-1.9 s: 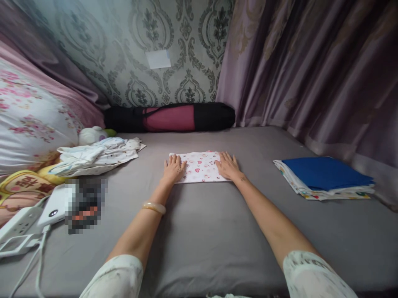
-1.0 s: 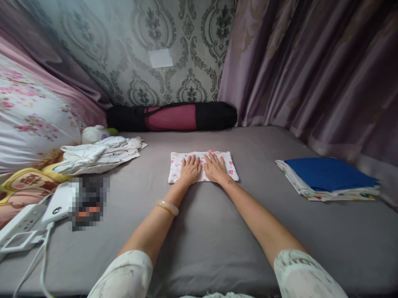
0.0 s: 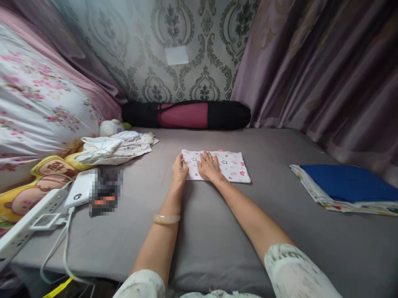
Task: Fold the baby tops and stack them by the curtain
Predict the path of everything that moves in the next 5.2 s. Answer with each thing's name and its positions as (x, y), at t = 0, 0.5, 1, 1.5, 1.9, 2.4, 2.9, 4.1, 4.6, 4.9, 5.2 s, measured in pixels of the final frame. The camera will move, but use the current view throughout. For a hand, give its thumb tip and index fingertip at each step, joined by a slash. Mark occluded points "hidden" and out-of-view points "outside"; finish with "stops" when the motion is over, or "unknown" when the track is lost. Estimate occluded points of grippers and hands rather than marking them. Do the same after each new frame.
left hand: (183, 161)/(185, 155) (177, 162)/(179, 155) (175, 162)/(177, 155) (172, 159)/(174, 155) (176, 156)/(178, 153) (199, 165)/(199, 160) (200, 165)/(197, 158) (196, 165)/(191, 158) (195, 154)/(195, 153) stops
right hand: (198, 162)/(201, 154) (190, 161)/(194, 154) (184, 161)/(186, 154) (180, 161)/(182, 153) (184, 165)/(186, 156) (202, 164)/(203, 156) unknown

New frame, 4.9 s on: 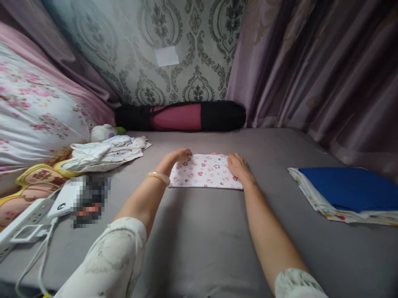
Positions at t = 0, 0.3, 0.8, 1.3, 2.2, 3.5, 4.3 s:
white baby top with pink print: (208, 171) (206, 171) (206, 169) (212, 135) (205, 167) stops
left hand: (188, 159)/(192, 157) (187, 160)/(190, 157) (186, 158)/(189, 154) (182, 135)/(185, 133) (165, 177)/(179, 171) (202, 162)/(201, 155) (191, 160)/(187, 154)
right hand: (229, 158)/(227, 155) (229, 158)/(227, 153) (231, 157)/(227, 155) (243, 141)/(235, 134) (240, 179)/(230, 179) (206, 165)/(205, 158) (224, 161)/(230, 156)

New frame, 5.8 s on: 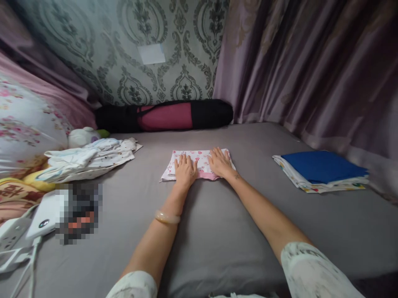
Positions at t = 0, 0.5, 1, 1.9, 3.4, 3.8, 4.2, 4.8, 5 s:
left hand: (196, 162)/(189, 156) (186, 161)/(181, 157) (184, 160)/(180, 156) (175, 157)/(172, 154) (162, 156)/(163, 154) (162, 155)/(163, 153) (180, 155)/(181, 151) (194, 162)/(192, 156) (195, 162)/(191, 156)
right hand: (209, 158)/(210, 151) (214, 157)/(217, 151) (207, 158)/(209, 152) (194, 160)/(197, 153) (173, 160)/(176, 154) (167, 161)/(169, 155) (187, 156)/(189, 150) (201, 160)/(200, 153) (203, 160)/(203, 153)

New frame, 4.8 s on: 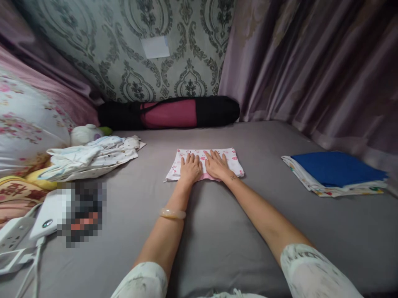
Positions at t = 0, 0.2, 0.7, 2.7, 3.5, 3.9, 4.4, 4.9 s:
white baby top with pink print: (204, 164) (204, 164) (204, 164) (213, 165) (340, 161) (363, 161) (346, 166) (349, 171)
left hand: (200, 162)/(198, 155) (200, 162)/(197, 155) (193, 160)/(187, 153) (194, 146)/(191, 148) (306, 148)/(296, 149) (330, 155)/(319, 157) (313, 167)/(296, 154) (311, 177)/(310, 169)
right hand: (206, 160)/(206, 153) (209, 160)/(208, 153) (221, 157)/(221, 151) unknown

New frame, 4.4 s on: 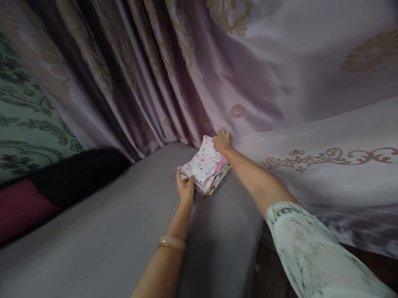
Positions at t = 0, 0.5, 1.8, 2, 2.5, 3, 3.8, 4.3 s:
left hand: (193, 174)/(182, 169) (196, 182)/(195, 176) (179, 193)/(178, 187) (161, 207)/(158, 200) outside unknown
right hand: (215, 141)/(215, 139) (208, 153)/(206, 144) (187, 176)/(187, 167) (186, 176)/(188, 168) (191, 164)/(194, 160) (198, 162)/(202, 156) (191, 169)/(196, 161) (93, 262)/(92, 254)

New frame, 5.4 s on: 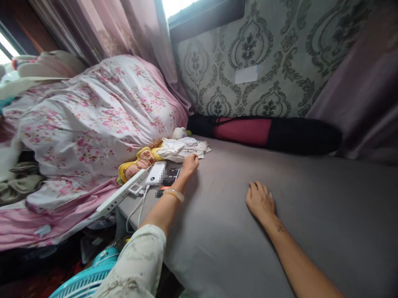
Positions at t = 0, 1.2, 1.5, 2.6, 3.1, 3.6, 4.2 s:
white baby top with blue trim: (177, 147) (179, 138) (180, 135) (244, 152) (282, 160) (279, 169) (298, 182)
left hand: (197, 158)/(199, 158) (174, 135)/(174, 136) (176, 126)/(178, 129) (253, 120)/(250, 124) (293, 131)/(284, 134) (278, 144)/(278, 139) (273, 163)/(269, 161)
right hand: (251, 190)/(250, 185) (251, 189)/(250, 185) (251, 190)/(250, 185) (249, 178)/(249, 180) (260, 181)/(261, 181) (306, 170)/(305, 171) (363, 166)/(352, 167)

